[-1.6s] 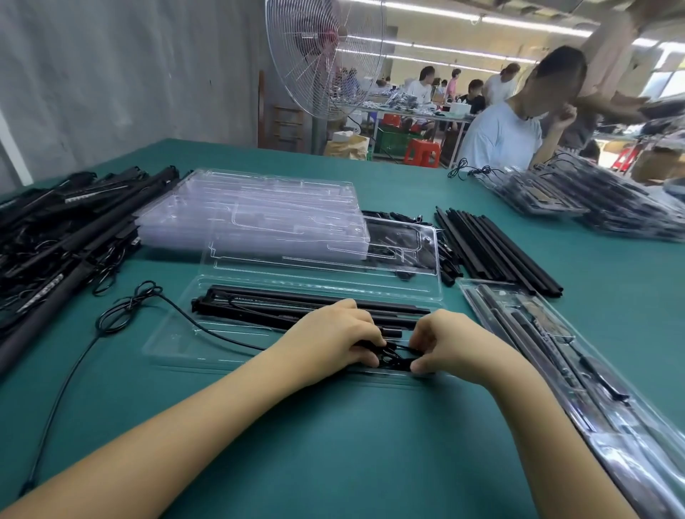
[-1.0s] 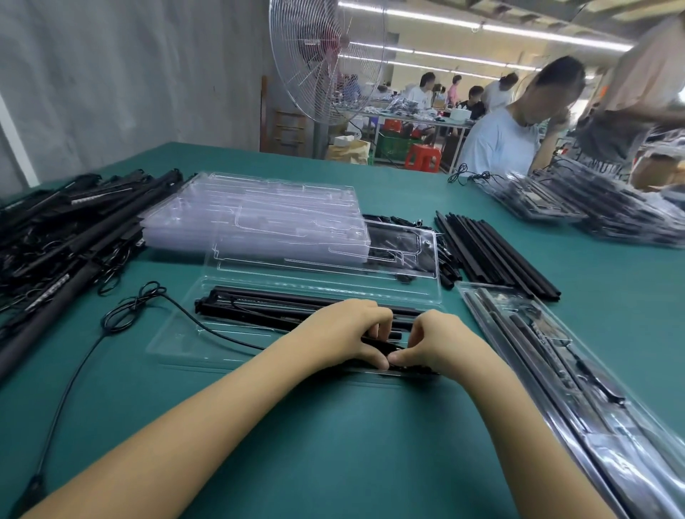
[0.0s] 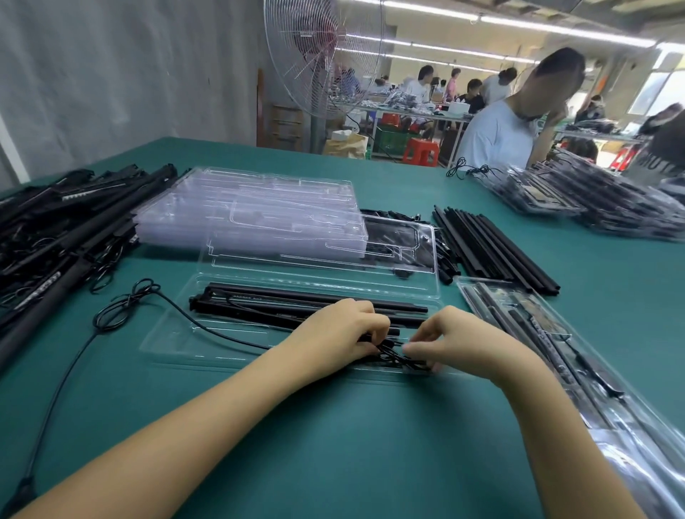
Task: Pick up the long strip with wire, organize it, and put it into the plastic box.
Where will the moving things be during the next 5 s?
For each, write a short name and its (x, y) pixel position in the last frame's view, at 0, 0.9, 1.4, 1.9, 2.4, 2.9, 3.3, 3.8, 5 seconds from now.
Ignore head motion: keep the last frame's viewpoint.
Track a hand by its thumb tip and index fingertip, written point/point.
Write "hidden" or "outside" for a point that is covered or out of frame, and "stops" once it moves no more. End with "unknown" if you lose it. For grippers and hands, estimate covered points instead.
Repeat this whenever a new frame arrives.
clear plastic clamshell box: (304, 314) (304, 314) (304, 314) (306, 312) (305, 323) (309, 326) (310, 329) (312, 327) (306, 327)
left hand: (377, 344)/(376, 342) (226, 243)/(242, 246) (279, 215)/(278, 186) (291, 199)/(282, 191) (292, 277)/(258, 296) (316, 342)/(269, 296) (316, 342)/(318, 268) (315, 344)/(324, 300) (312, 347)/(325, 310)
right hand: (400, 352)/(409, 355) (391, 354)/(407, 340) (390, 353)/(390, 327) (395, 348)/(383, 332) (403, 346)/(384, 334) (416, 345)/(393, 341) (416, 343)/(390, 336) (408, 348)/(438, 373) (442, 328)/(459, 329)

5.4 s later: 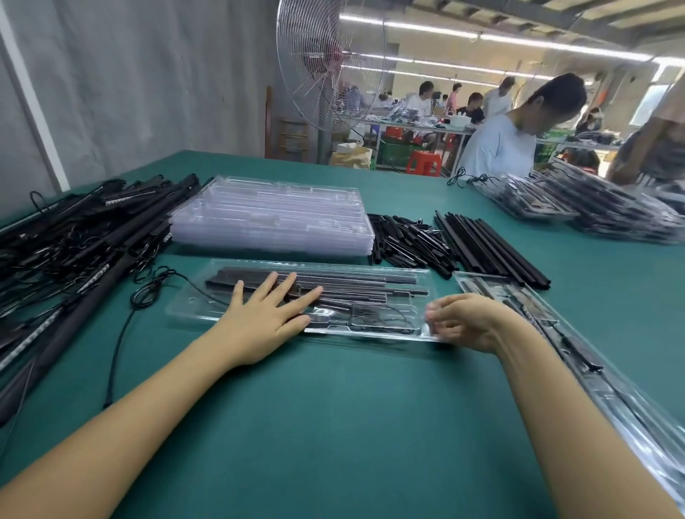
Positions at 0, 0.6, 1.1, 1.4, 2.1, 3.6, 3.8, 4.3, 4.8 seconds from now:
clear plastic clamshell box: (310, 301) (296, 293) (297, 293) (294, 293) (291, 290) (303, 278) (306, 278) (314, 264) (335, 261)
black strip with USB wire: (303, 300) (291, 293) (293, 290) (290, 291) (284, 288) (288, 276) (296, 276) (298, 264) (310, 264)
left hand: (307, 314)/(318, 284) (293, 300)/(303, 271) (292, 301)/(301, 270) (289, 298)/(298, 270) (289, 299)/(295, 270) (273, 274)/(275, 291) (309, 287)/(326, 334) (321, 269)/(317, 274) (333, 271)/(332, 273)
right hand: (425, 320)/(428, 314) (405, 317)/(409, 313) (408, 312)/(411, 305) (398, 314)/(401, 311) (404, 309)/(402, 297) (416, 305)/(412, 294) (419, 296)/(416, 286) (418, 287)/(421, 274) (360, 279)/(359, 282)

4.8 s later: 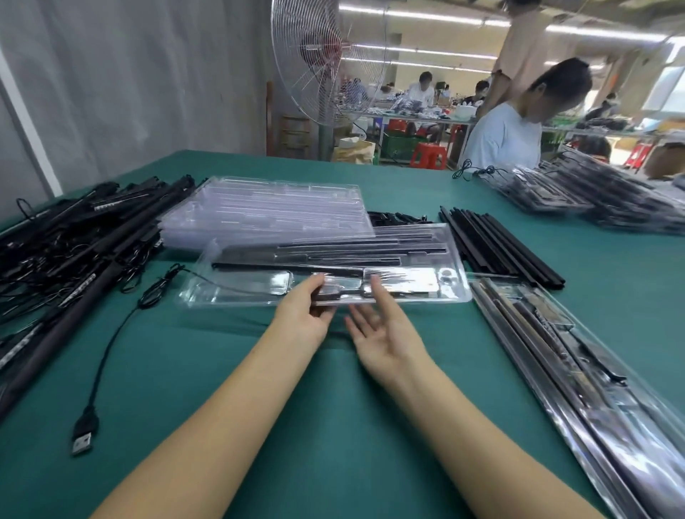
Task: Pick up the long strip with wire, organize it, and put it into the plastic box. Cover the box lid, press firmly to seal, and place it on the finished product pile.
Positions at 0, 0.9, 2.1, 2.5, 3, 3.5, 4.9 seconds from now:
clear plastic clamshell box: (330, 268) (332, 272) (346, 280) (344, 274) (329, 261) (297, 249) (340, 201)
black strip with USB wire: (305, 270) (312, 272) (322, 279) (322, 274) (310, 256) (278, 248) (316, 192)
left hand: (329, 277)/(328, 280) (343, 283)/(337, 284) (346, 291)/(339, 292) (340, 283)/(338, 285) (300, 251)/(329, 268) (253, 248)/(285, 257) (324, 196)/(316, 175)
right hand: (358, 286)/(357, 288) (327, 286)/(336, 284) (331, 291)/(346, 299) (344, 282)/(347, 287) (361, 271)/(349, 275) (412, 261)/(409, 259) (466, 251)/(432, 241)

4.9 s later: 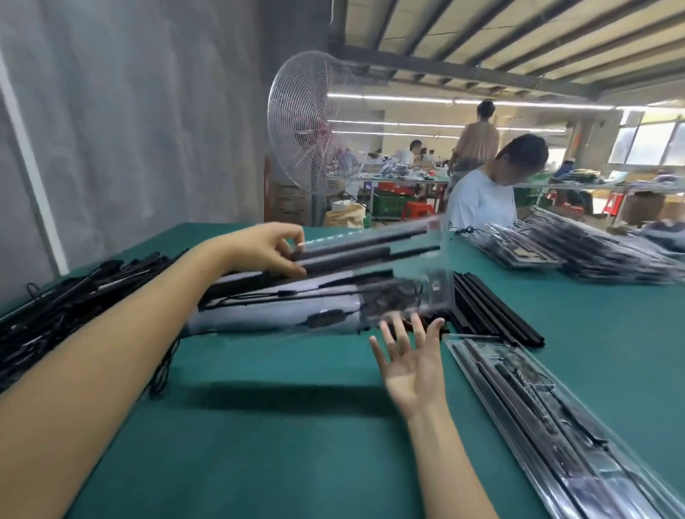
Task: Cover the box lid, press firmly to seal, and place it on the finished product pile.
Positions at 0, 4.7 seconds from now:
clear plastic clamshell box: (321, 278) (559, 416)
black strip with USB wire: (300, 272) (550, 409)

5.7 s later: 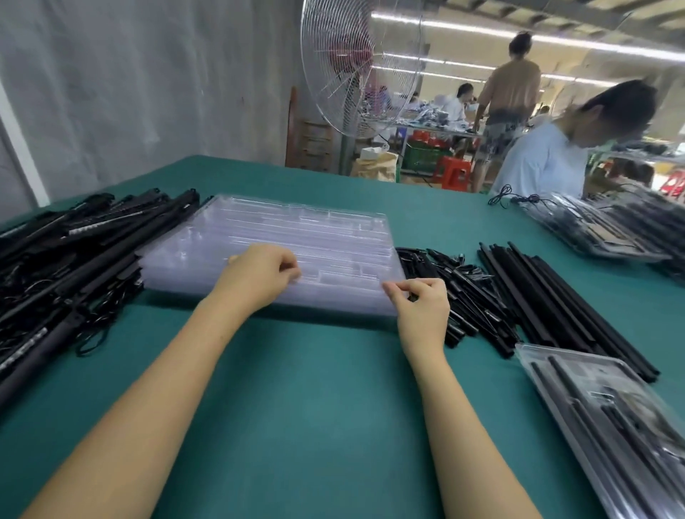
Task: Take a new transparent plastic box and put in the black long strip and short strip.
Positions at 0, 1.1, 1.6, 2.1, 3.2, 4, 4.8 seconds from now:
clear plastic clamshell box: (276, 257) (284, 257) (277, 196) (388, 254) (333, 354) (343, 349) (342, 390)
long black strip: hidden hidden hidden hidden hidden (556, 287) (313, 316)
left hand: (296, 265)/(295, 277) (312, 271)/(306, 265) (263, 213)/(277, 186) (340, 272)/(380, 229) (229, 354)/(235, 317) (208, 335)/(224, 334) (307, 301)/(299, 268)
right hand: (385, 281)/(387, 289) (395, 271)/(388, 278) (386, 288)/(377, 277) (500, 269)/(473, 265) (466, 307)/(457, 314) (565, 282)/(570, 276) (248, 354)/(254, 313)

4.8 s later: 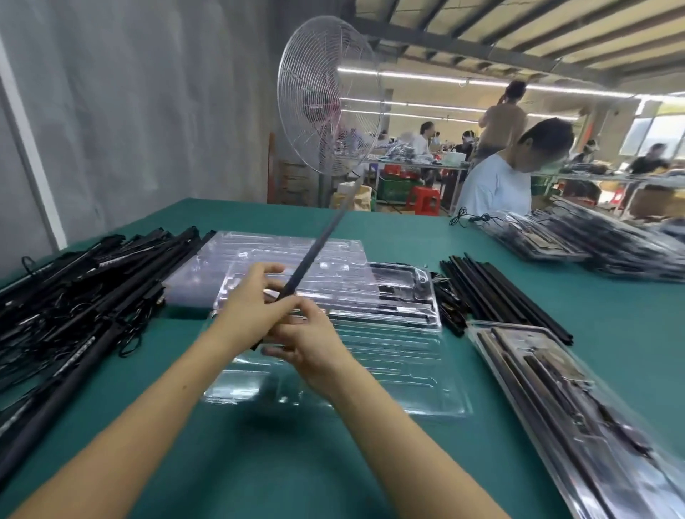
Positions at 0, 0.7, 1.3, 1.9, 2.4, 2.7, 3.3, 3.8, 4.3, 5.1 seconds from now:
clear plastic clamshell box: (334, 345) (334, 345) (334, 345) (334, 345) (324, 346) (308, 341) (304, 341) (313, 339) (315, 338) (323, 342)
long black strip: (310, 260) (346, 334) (321, 334) (323, 339) (312, 335) stops
short black pointed strip: hidden hidden hidden hidden hidden hidden (438, 297) (367, 359) (361, 364) (369, 372)
left hand: (301, 293)/(294, 270) (281, 333)/(291, 323) (236, 341)/(228, 316) (236, 332)/(219, 330) (232, 337)/(223, 330) (207, 323)/(208, 310) (198, 324)/(205, 310) (208, 322)/(219, 312) (207, 324)/(222, 313) (189, 301)/(201, 297)
right hand: (262, 331)/(264, 304) (411, 323)/(410, 322) (405, 349)/(408, 347) (407, 343)/(415, 344) (443, 334)/(432, 329) (454, 310)/(436, 306) (443, 306)/(442, 307) (372, 363)/(370, 358) (369, 364)/(368, 359) (389, 334)/(394, 338)

